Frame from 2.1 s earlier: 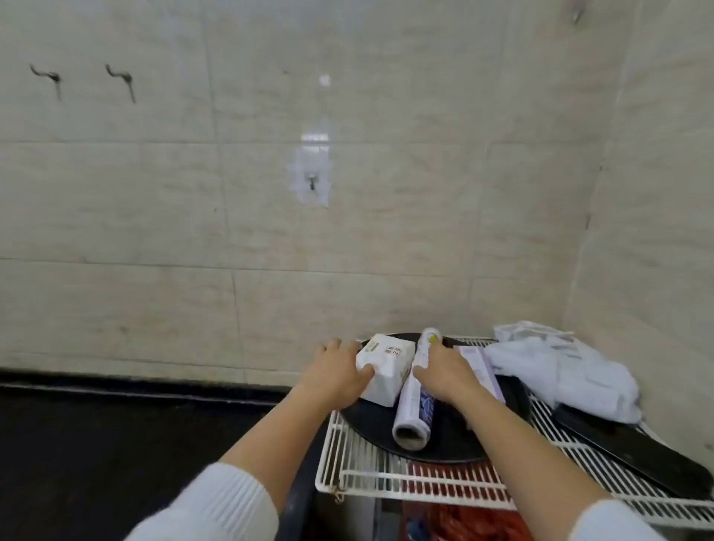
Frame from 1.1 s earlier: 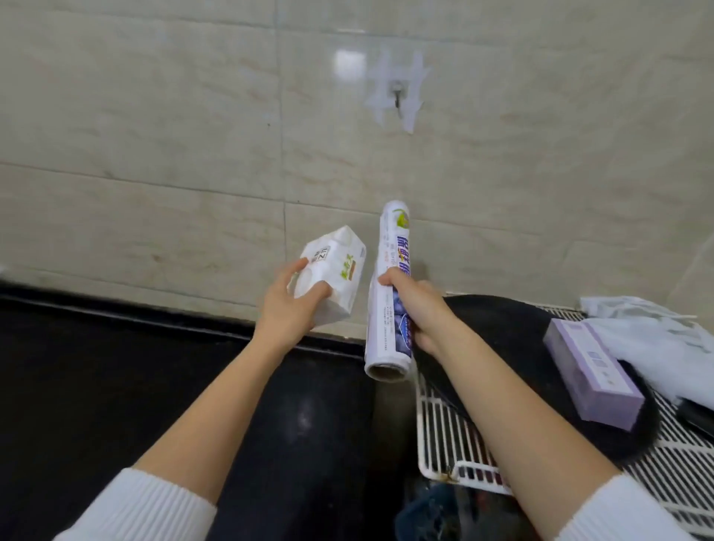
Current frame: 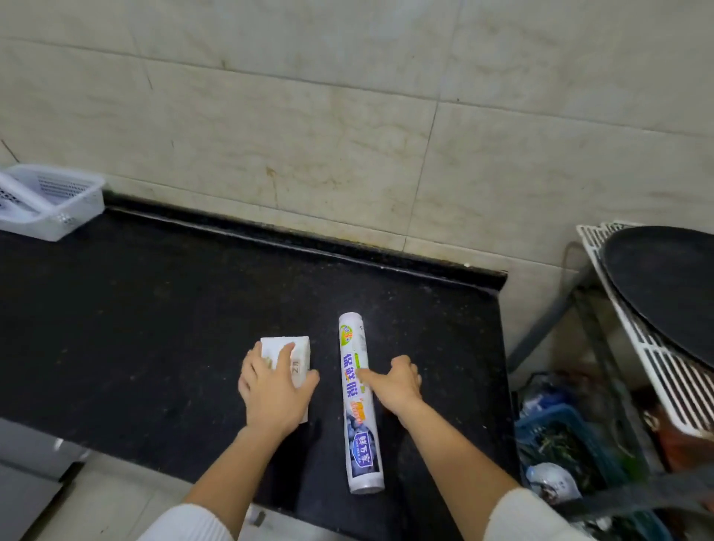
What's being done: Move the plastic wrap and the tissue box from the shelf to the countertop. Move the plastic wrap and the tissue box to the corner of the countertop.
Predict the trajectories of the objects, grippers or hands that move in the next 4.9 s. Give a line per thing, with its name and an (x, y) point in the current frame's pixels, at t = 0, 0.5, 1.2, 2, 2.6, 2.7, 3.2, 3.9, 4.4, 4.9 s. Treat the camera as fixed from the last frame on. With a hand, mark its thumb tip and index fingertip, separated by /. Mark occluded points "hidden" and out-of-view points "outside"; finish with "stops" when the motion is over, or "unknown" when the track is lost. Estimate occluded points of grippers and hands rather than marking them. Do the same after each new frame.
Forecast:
white sealed tissue pack: (287, 370) (279, 375) (279, 375) (279, 375) (279, 375) (279, 375) (283, 370) (42, 339) outside outside
thick plastic wrap roll: (359, 402) (360, 398) (360, 398) (360, 398) (360, 398) (360, 398) (360, 399) (149, 341) outside outside
purple cardboard box: outside outside outside (448, 306) (416, 381) (411, 383) (419, 389) stops
left hand: (313, 368)/(289, 342) (577, 249)/(548, 220) (706, 327)/(661, 294) (326, 334)/(312, 310) (238, 420)/(226, 407) (234, 410)/(221, 398) (318, 397)/(281, 351) (70, 360)/(24, 320) outside outside
right hand: (355, 368)/(391, 363) (617, 256)/(645, 242) outside (446, 321)/(470, 307) (398, 402)/(428, 375) (391, 381)/(418, 355) (341, 396)/(368, 375) (136, 338)/(168, 324) outside/(1, 303) outside

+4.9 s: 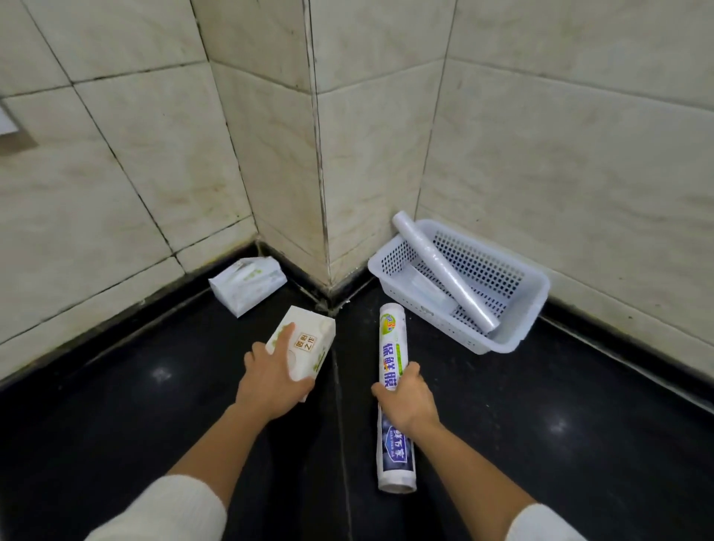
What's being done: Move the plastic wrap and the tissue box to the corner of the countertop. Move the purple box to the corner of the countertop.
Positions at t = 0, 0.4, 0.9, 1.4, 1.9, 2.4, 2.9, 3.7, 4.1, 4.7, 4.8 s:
white sealed tissue pack: (301, 346) (279, 312) (271, 319) stops
thick plastic wrap roll: (395, 396) (361, 382) (358, 379) hidden hidden hidden hidden (361, 381) stops
purple cardboard box: hidden hidden hidden hidden hidden hidden outside outside (454, 477) (434, 398) (435, 400)
left hand: (314, 377)/(287, 320) (279, 342)/(269, 294) (392, 382)/(388, 345) outside outside outside outside outside (314, 498)/(299, 468) (343, 390)/(316, 376) (351, 384)/(325, 371)
right hand: (375, 383)/(401, 376) (342, 374)/(375, 361) (442, 411)/(481, 400) outside unknown

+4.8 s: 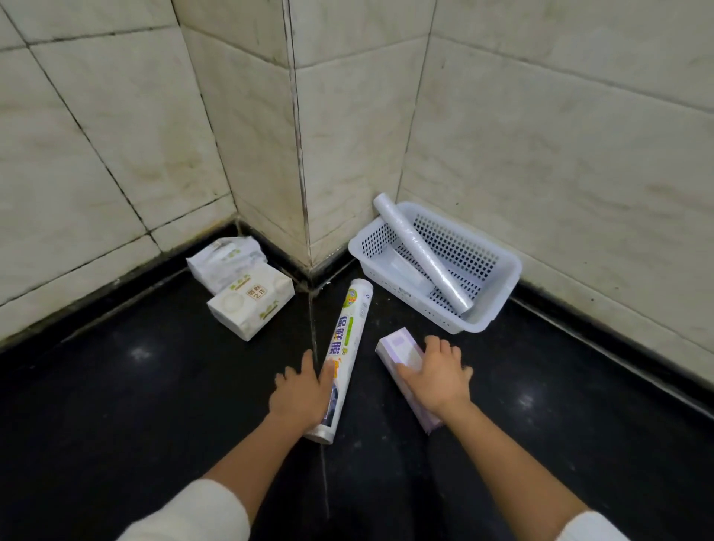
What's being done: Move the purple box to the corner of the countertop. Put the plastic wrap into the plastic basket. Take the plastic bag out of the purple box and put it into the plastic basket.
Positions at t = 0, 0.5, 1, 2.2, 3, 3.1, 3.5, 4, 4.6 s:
thick plastic wrap roll: (340, 359) (331, 356) (328, 366) (369, 362) (412, 243) (409, 241) (420, 242) (426, 249) (426, 249)
printed plastic wrap sleeve: hidden hidden hidden (332, 388) (285, 370) stops
purple cardboard box: (411, 376) (411, 359) (411, 359) (411, 359) (411, 359) (411, 359) (411, 359) (411, 359) (399, 361)
left hand: (330, 362)/(305, 350) (334, 382)/(328, 378) (321, 385)/(327, 389) (316, 377)/(318, 365) (380, 276)/(364, 250) (384, 273)/(369, 246) (393, 268)/(374, 248) (385, 312)/(373, 286) (405, 370)/(376, 310)
right hand: (398, 361)/(424, 341) (353, 366)/(350, 368) (342, 354)/(340, 358) (352, 342)/(364, 357) (404, 256)/(417, 248) (405, 260)/(417, 249) (429, 264)/(438, 252) (441, 287)/(439, 286) (409, 412)/(409, 377)

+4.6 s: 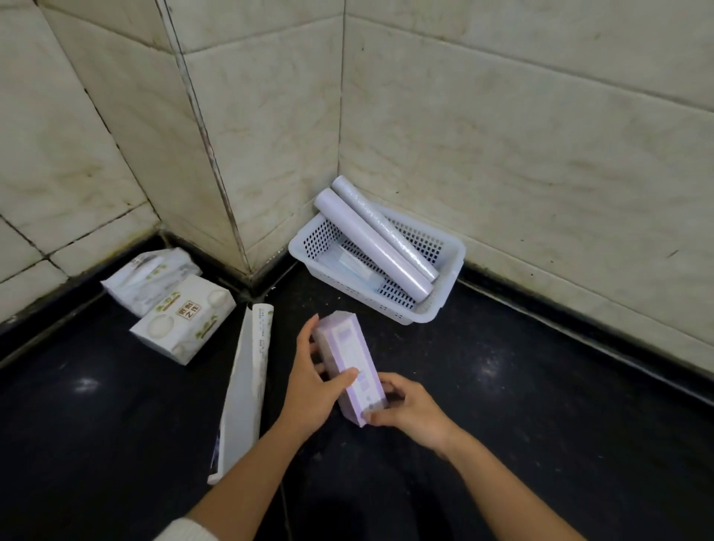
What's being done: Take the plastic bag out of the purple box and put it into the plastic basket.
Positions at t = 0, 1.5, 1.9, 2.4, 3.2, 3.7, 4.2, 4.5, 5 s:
purple cardboard box: (349, 367) (366, 379) (367, 379) (364, 381) (366, 382) (372, 368) (364, 405) stops
bundle of clear zip bags with blue stripe: hidden hidden (381, 375) (384, 375) (409, 364) (449, 303) (413, 271) (379, 283) (378, 285)
left hand: (357, 374)/(321, 316) (381, 419)/(349, 379) (381, 418)/(350, 375) (380, 423)/(350, 382) (381, 422)/(355, 381) (377, 412)/(358, 364) (380, 348)/(375, 329) (354, 296)/(347, 269) (351, 303)/(352, 270)
right hand: (365, 419)/(363, 381) (430, 353)/(401, 329) (398, 369)/(408, 391) (382, 398)/(380, 357) (427, 351)/(423, 351) (483, 295)/(465, 286) (444, 269)/(441, 265) (407, 278)/(410, 277) (399, 275)/(412, 265)

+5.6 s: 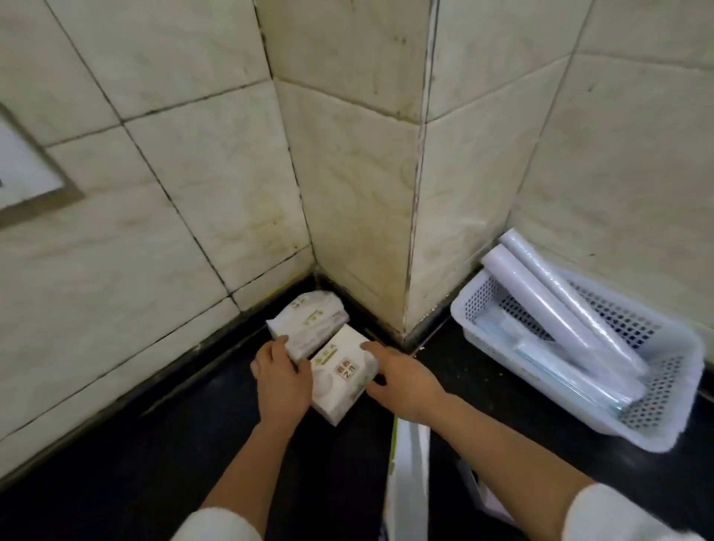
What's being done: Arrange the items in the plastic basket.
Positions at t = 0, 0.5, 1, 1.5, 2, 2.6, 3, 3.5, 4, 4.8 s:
white sealed tissue pack: (339, 373) (335, 369) (315, 324) stops
opened soft tissue pack: (307, 321) (309, 316) (293, 293) (287, 292) (297, 288) stops
thick plastic wrap roll: (558, 318) (558, 318) (558, 318) (558, 318) (538, 301) (560, 288) (570, 255) (547, 275) (564, 288) (564, 288)
bundle of clear zip bags with blue stripe: (567, 374) (567, 374) (567, 374) (567, 374) (567, 374) (567, 374) (567, 374) (567, 374) (538, 362) (606, 313)
thin plastic wrap roll: (573, 301) (573, 301) (573, 301) (573, 301) (573, 301) (563, 305) (556, 308) (537, 299) (543, 303) (543, 303)
left hand: (302, 359)/(283, 338) (292, 329)/(288, 335) (273, 313)/(272, 318) (306, 334)/(297, 304) (534, 362)/(522, 330) (527, 309)/(500, 275) (528, 308)/(532, 284) (528, 307)/(527, 293) (510, 327)/(522, 312) (539, 354)/(551, 346)
right hand: (365, 381)/(362, 346) (342, 390)/(341, 350) (313, 328)/(331, 312) (377, 356)/(377, 341) (580, 340)/(580, 324) (560, 310)/(568, 295) (580, 280)/(585, 264) (571, 301)/(569, 280) (557, 376)/(568, 355) (610, 341)/(624, 340)

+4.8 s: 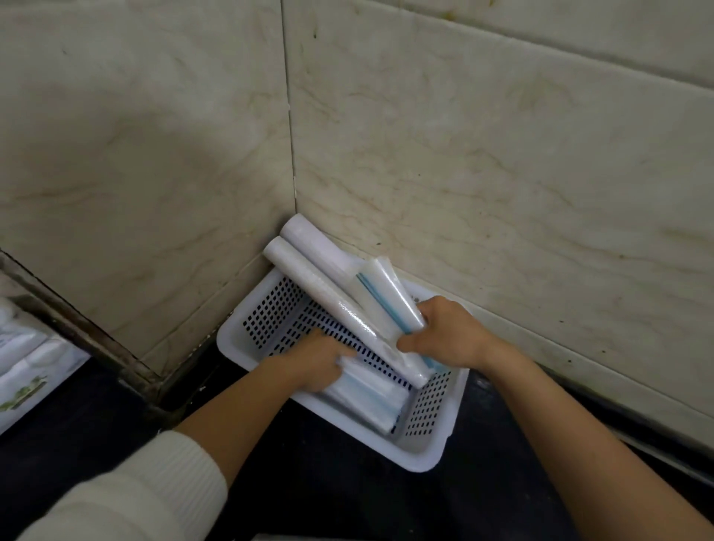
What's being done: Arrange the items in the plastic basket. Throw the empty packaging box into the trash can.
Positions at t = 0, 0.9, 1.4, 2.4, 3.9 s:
purple cardboard box: (334, 537) (334, 537) (334, 537) outside hidden
bundle of clear zip bags with blue stripe: (393, 310) (343, 381) (357, 368) (357, 368) hidden
small folded stack of clear zip bags: (364, 393) (311, 381) (292, 412) hidden hidden
left hand: (341, 363)/(358, 348) (294, 336)/(308, 335) outside/(151, 480) outside unknown
right hand: (394, 343)/(406, 341) (322, 366)/(321, 341) outside/(343, 472) outside unknown

